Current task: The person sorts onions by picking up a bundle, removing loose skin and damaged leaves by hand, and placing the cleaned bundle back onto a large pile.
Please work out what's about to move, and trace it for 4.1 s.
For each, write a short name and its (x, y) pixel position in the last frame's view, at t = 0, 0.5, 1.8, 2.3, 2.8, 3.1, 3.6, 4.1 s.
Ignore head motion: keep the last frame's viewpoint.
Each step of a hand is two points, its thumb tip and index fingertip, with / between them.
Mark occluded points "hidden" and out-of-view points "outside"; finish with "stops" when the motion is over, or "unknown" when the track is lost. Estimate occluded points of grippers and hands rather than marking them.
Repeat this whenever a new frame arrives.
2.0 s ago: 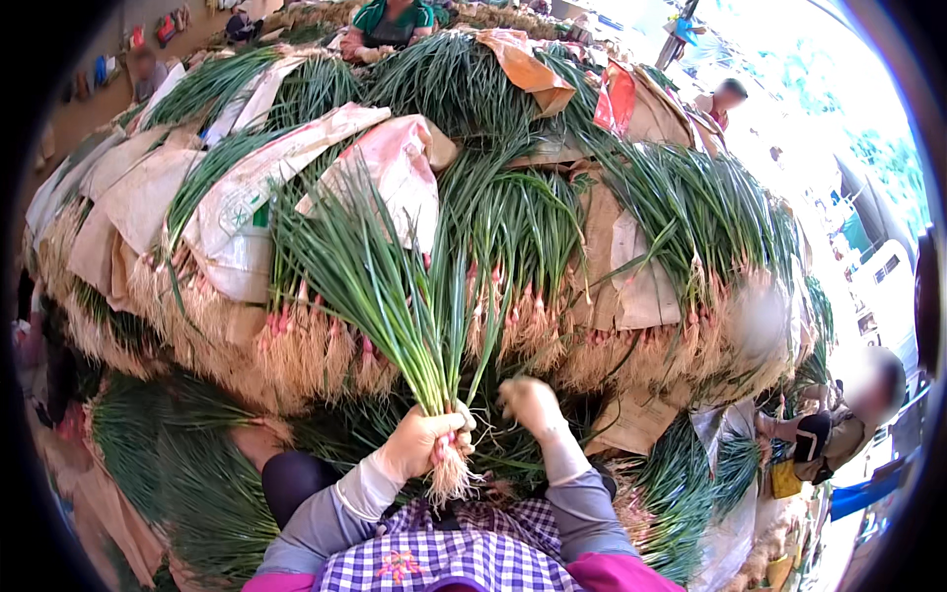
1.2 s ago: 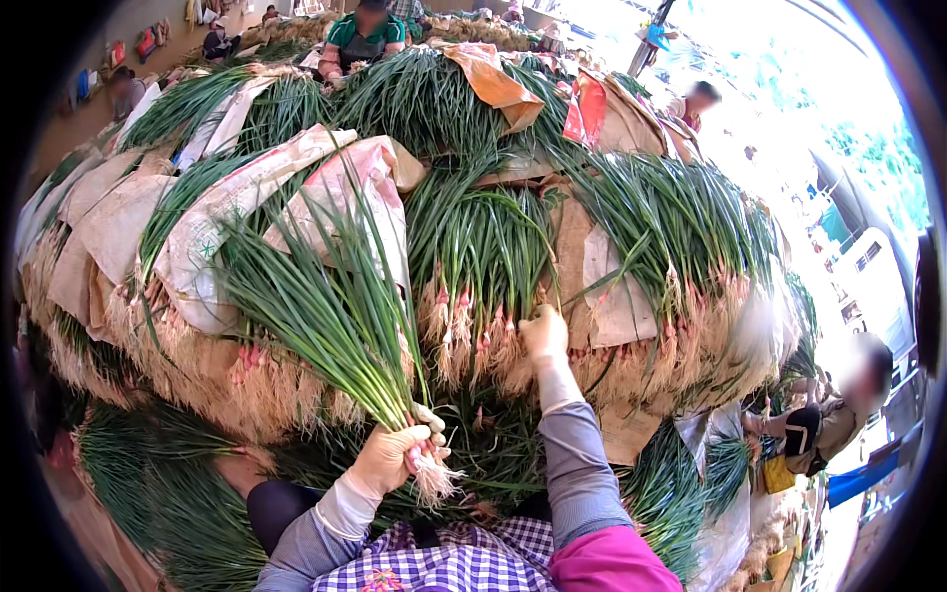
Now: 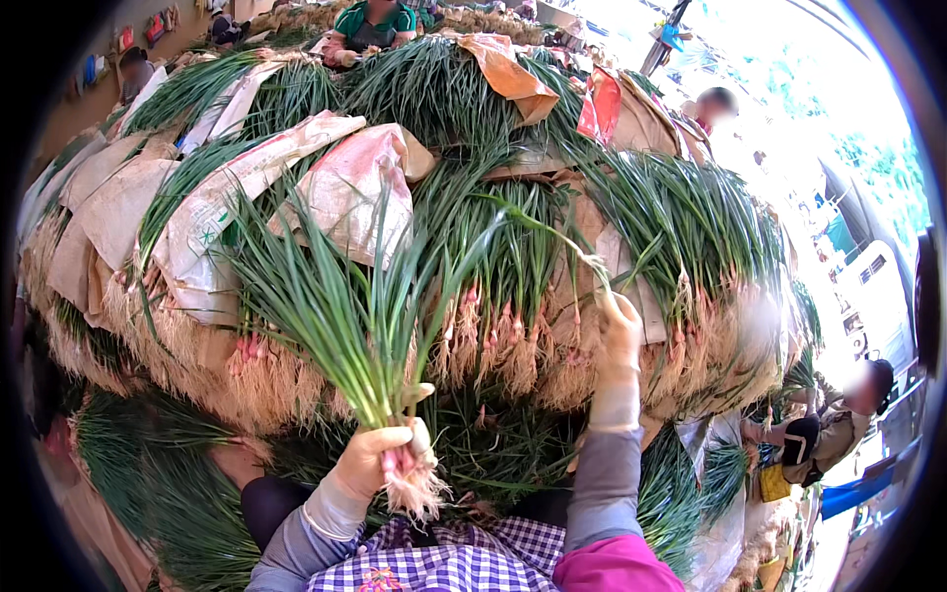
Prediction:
large bunch of green onions: (363, 348) (347, 341) (334, 367) (382, 350) (401, 361) (391, 350) (344, 348) (366, 344)
left hand: (408, 435)/(425, 393) (417, 439)/(430, 416) (375, 481)/(380, 473) (424, 430)/(429, 408) (449, 453)/(456, 450) (433, 444)/(438, 440) (409, 440)/(414, 416) (422, 431)/(425, 399)
right hand: (594, 295)/(587, 299) (502, 354)/(506, 349) (516, 328)/(516, 322) (565, 308)/(559, 299) (457, 432)/(453, 428) (464, 394)/(468, 402) (513, 301)/(515, 295) (519, 340)/(517, 335)

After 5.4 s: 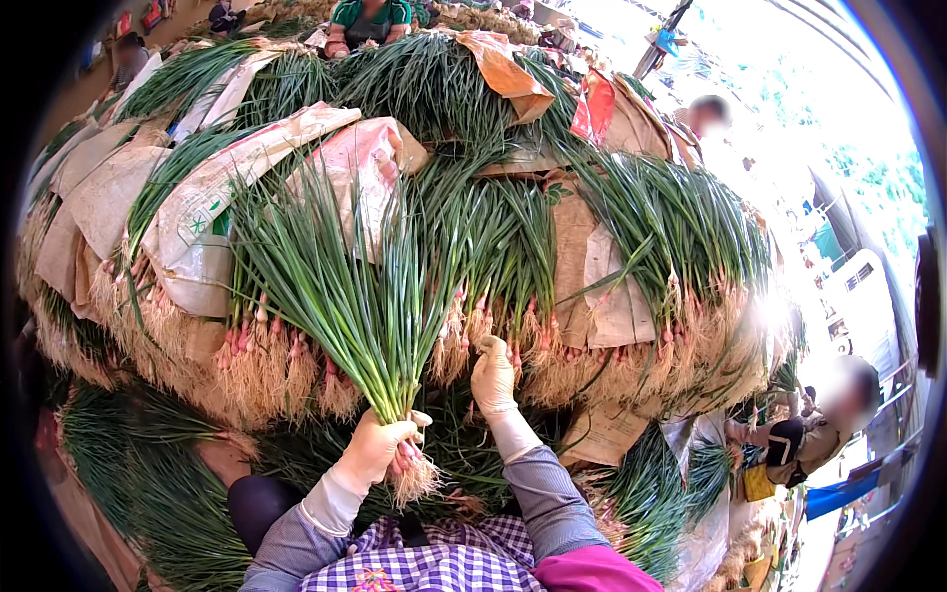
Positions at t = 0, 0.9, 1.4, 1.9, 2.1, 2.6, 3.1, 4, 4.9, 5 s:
large bunch of green onions: (370, 337) (359, 334) (363, 333) (360, 339) (368, 349) (382, 356) (375, 358) (319, 334) (335, 335) (340, 333)
left hand: (411, 425)/(423, 422) (409, 418)/(421, 407) (408, 424)/(419, 397) (410, 427)/(418, 414) (412, 436)/(421, 425) (421, 456)/(428, 449) (414, 457)/(425, 448) (387, 430)/(389, 410) stops
right hand: (489, 340)/(482, 337) (557, 304)/(552, 305) (494, 308)/(493, 309) (509, 397)/(495, 393) (476, 435)/(462, 432) (438, 434)/(424, 427) (445, 413)/(438, 395) (500, 295)/(499, 282) (474, 298)/(479, 301) (483, 289)/(486, 291)

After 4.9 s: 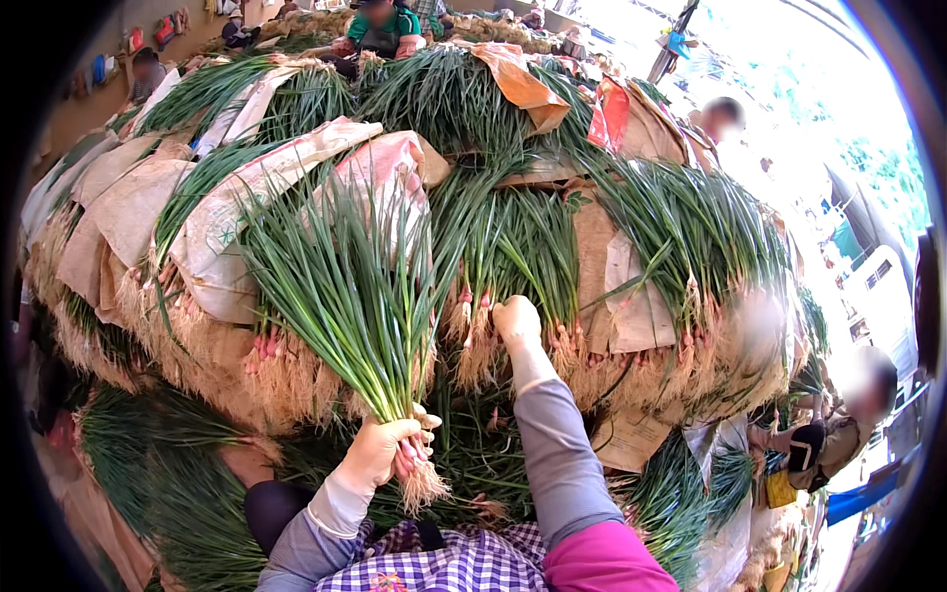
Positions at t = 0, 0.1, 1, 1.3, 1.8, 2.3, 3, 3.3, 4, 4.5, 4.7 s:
large bunch of green onions: (367, 340) (369, 339) (386, 367) (382, 363) (395, 369) (312, 362) (344, 356) (331, 364) (292, 417) (641, 528) (739, 562)
left hand: (414, 425)/(422, 414) (415, 428)/(425, 414) (440, 450)/(447, 443) (435, 450)/(444, 440) (442, 454)/(449, 449) (340, 470)/(343, 453) (414, 448)/(426, 429) (406, 451)/(415, 434) (401, 467)/(413, 444) (490, 578)/(498, 577) outside/(586, 591)
right hand: (502, 306)/(507, 309) (511, 297)/(514, 299) (454, 417)/(447, 418) (463, 398)/(464, 409) (448, 400)/(459, 392) (492, 412)/(496, 407) (492, 446)/(494, 445) (503, 317)/(504, 319) (489, 469)/(491, 461) (511, 570)/(527, 505) (606, 583)/(616, 559)

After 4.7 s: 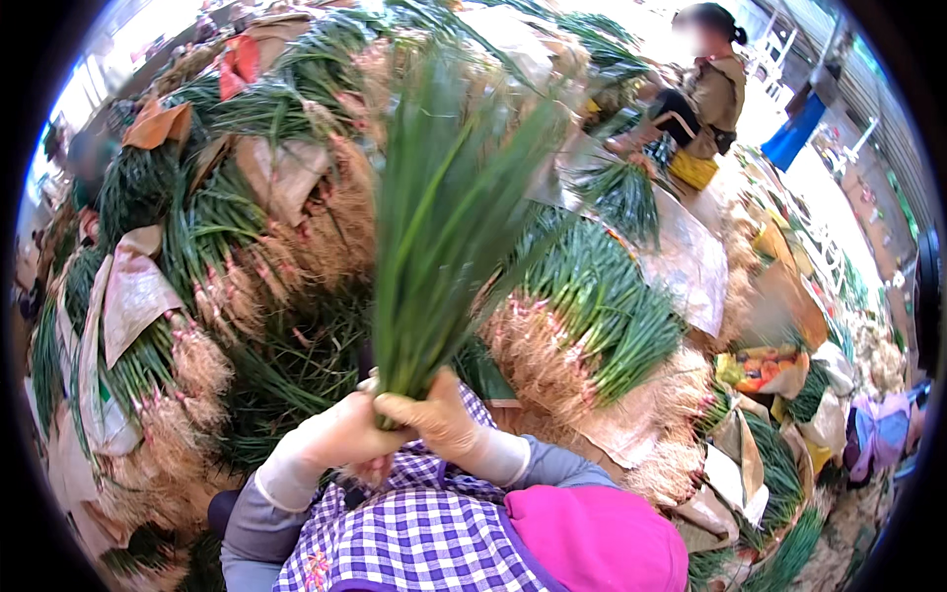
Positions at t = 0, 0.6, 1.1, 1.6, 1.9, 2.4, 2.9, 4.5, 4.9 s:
large bunch of green onions: (436, 266) (590, 317) (508, 304) (252, 352) stops
small bunch of green onions: hidden hidden hidden hidden (240, 201) (269, 245) (215, 314) (215, 349) (209, 350)
left hand: (411, 438)/(411, 417) (317, 353)/(323, 343) (314, 384)/(305, 356) (337, 442)/(327, 433) (313, 414)/(305, 405) (279, 393)/(270, 379) (254, 357)/(261, 351) (246, 370)/(242, 371) (229, 374)/(234, 373)
right hand: (384, 398)/(381, 367) (601, 352)/(602, 353) (488, 286)/(493, 267) (261, 247)/(272, 199) (245, 237)/(249, 194) (277, 255)/(286, 246) (234, 338)/(239, 321) (245, 389)/(245, 385) (255, 333)/(251, 333)

